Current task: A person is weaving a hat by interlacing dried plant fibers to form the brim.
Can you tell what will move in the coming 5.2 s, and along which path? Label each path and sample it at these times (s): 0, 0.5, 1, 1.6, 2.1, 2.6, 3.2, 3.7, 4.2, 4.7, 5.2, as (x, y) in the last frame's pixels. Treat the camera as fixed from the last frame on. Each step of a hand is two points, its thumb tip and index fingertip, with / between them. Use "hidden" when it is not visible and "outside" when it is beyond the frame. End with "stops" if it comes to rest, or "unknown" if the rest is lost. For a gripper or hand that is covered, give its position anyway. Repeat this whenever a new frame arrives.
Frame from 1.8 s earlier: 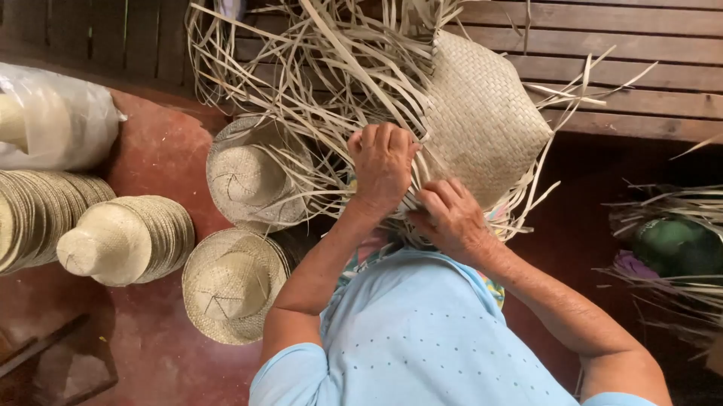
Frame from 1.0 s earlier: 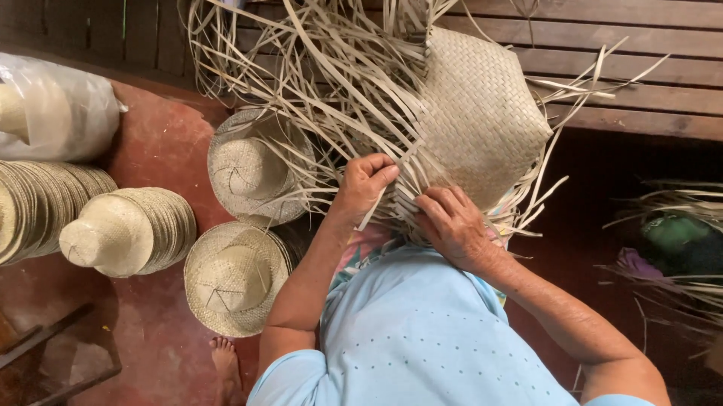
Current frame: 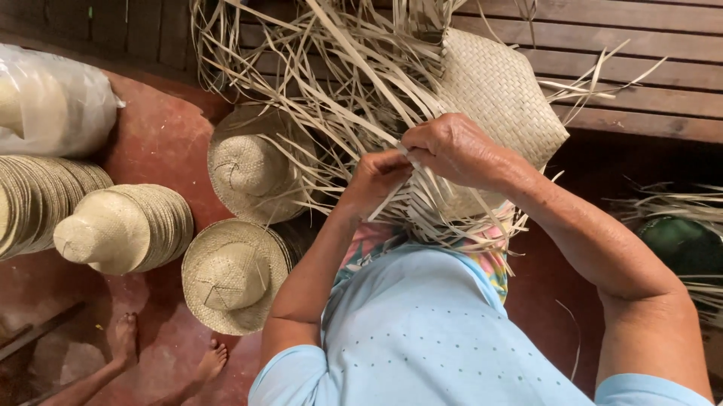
left hand: (414, 172)/(418, 169) (412, 164)/(417, 166) (418, 158)/(421, 163) (423, 162)/(424, 169) (424, 162)/(424, 156) (422, 156)/(422, 156) (424, 160)/(419, 167) (425, 152)/(427, 160) (430, 152)/(408, 178) (434, 167)/(427, 172) (433, 151)/(425, 169)
right hand: (412, 159)/(417, 160) (411, 170)/(411, 171) (414, 157)/(410, 151) (424, 195)/(423, 187) (447, 191)/(438, 190) (455, 177)/(433, 176) (420, 152)/(445, 159) (450, 195)/(457, 194) (439, 189)/(447, 190) (426, 135)/(426, 124) (438, 184)/(443, 177)

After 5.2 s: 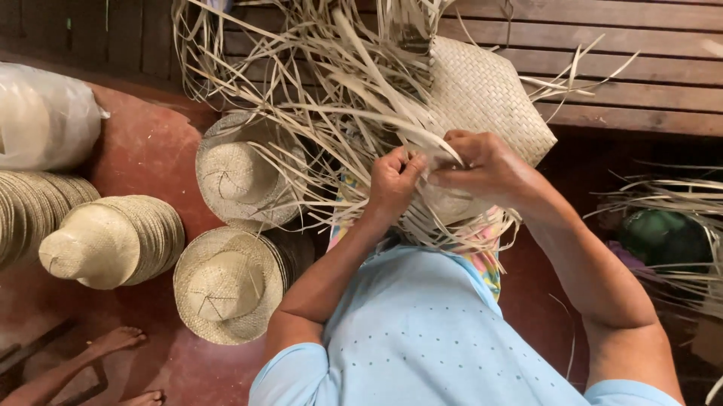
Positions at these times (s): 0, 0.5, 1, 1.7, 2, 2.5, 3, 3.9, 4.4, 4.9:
partly woven straw hat: (477, 120) (473, 119) (477, 111) (476, 113) (476, 120) (475, 122) (471, 123) (476, 137) (481, 145) (502, 124)
left hand: (425, 155)/(418, 173) (429, 160)/(427, 162) (432, 161)/(420, 176) (428, 158)/(413, 188) (416, 147)/(417, 172) (434, 153)/(421, 171) (370, 103)/(373, 115) (432, 173)/(420, 189) (451, 211)/(445, 212) (426, 174)/(403, 166)
right hand: (431, 188)/(436, 181) (439, 176)/(444, 167) (430, 147)/(426, 147) (420, 151)/(423, 139) (441, 178)/(446, 168) (435, 234)/(429, 219) (464, 206)/(466, 211) (560, 161)/(550, 160) (414, 57)/(423, 61) outside

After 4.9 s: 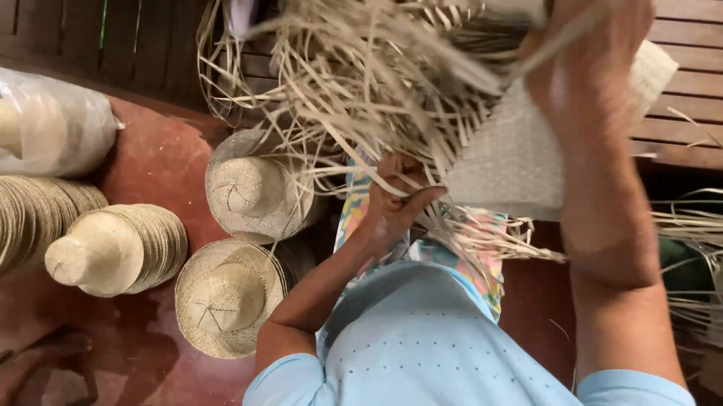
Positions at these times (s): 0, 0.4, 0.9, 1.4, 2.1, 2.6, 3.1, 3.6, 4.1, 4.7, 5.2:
partly woven straw hat: (514, 147) (478, 150) (496, 141) stops
left hand: (441, 190)/(419, 181) (432, 189)/(410, 202) (439, 193)/(436, 193) (443, 191)/(432, 185) (442, 188)/(435, 180) (442, 190)/(434, 179) (443, 193)/(438, 185) (436, 189)/(435, 182) (443, 192)/(441, 180) (436, 186)/(429, 188) (434, 205)/(432, 189)
right hand: (548, 30)/(549, 33) (467, 90)/(517, 44) (444, 216)/(442, 200) (458, 182)/(451, 174) (445, 192)/(442, 173) (442, 194)/(435, 173) (443, 203)/(436, 179) (442, 204)/(436, 179) (444, 202)/(436, 185) (448, 197)/(449, 189) (445, 201)/(441, 191)

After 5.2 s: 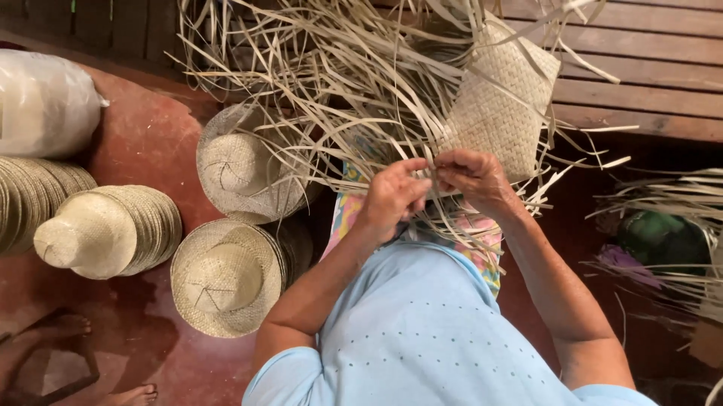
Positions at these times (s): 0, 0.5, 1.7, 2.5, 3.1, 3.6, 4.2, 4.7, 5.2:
left hand: (425, 177)/(423, 161) (206, 144)/(103, 186) (304, 14)/outside (412, 173)/(403, 182) (416, 175)/(414, 178) (415, 171)/(414, 170) (423, 165)/(424, 170) (423, 170)/(420, 181) (424, 165)/(424, 164)
right hand: (437, 173)/(433, 163) (437, 172)/(430, 163) (479, 155)/(488, 136) (450, 167)/(461, 150) (416, 166)/(413, 162) (417, 157)/(410, 154) (426, 196)/(431, 187) (436, 187)/(441, 185) (424, 190)/(429, 191)

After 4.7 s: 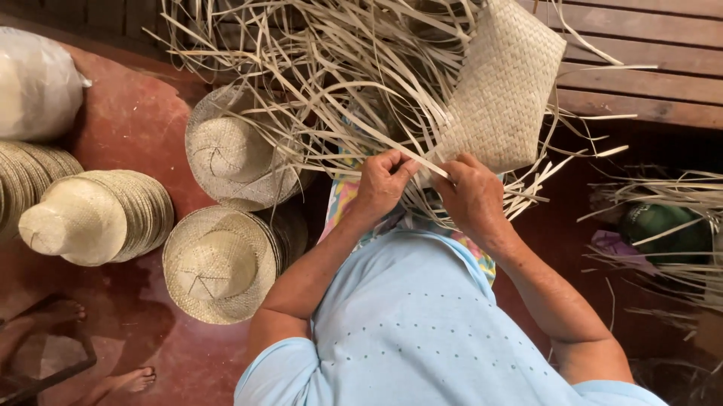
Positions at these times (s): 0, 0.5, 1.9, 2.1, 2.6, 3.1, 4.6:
left hand: (419, 161)/(416, 172) (421, 156)/(421, 154) (418, 157)/(414, 156) (418, 149)/(419, 157) (422, 150)/(422, 156) (423, 150)/(420, 162) (435, 152)/(422, 172)
right hand: (432, 178)/(438, 176) (420, 182)/(425, 182) (432, 140)/(424, 127) (421, 149)/(419, 140) (448, 182)/(447, 186) (444, 170)/(431, 164) (447, 169)/(460, 169)

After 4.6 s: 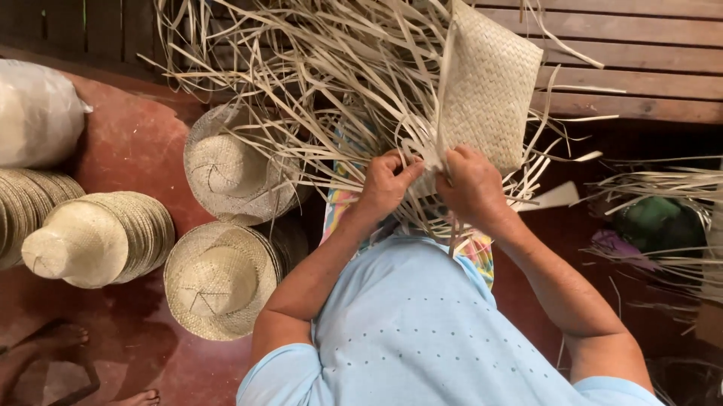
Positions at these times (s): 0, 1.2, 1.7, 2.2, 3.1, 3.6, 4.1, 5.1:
left hand: (425, 162)/(413, 181) (424, 168)/(418, 174) (421, 157)/(412, 176) (423, 161)/(407, 175) (384, 95)/(386, 108) (409, 153)/(396, 175) (422, 159)/(418, 152) (402, 139)/(388, 165)
right hand: (439, 177)/(451, 177) (432, 150)/(437, 147) (421, 155)/(419, 146) (513, 144)/(518, 131) (443, 212)/(444, 213) (438, 208)/(439, 211) (426, 206)/(434, 202) (421, 166)/(425, 156)

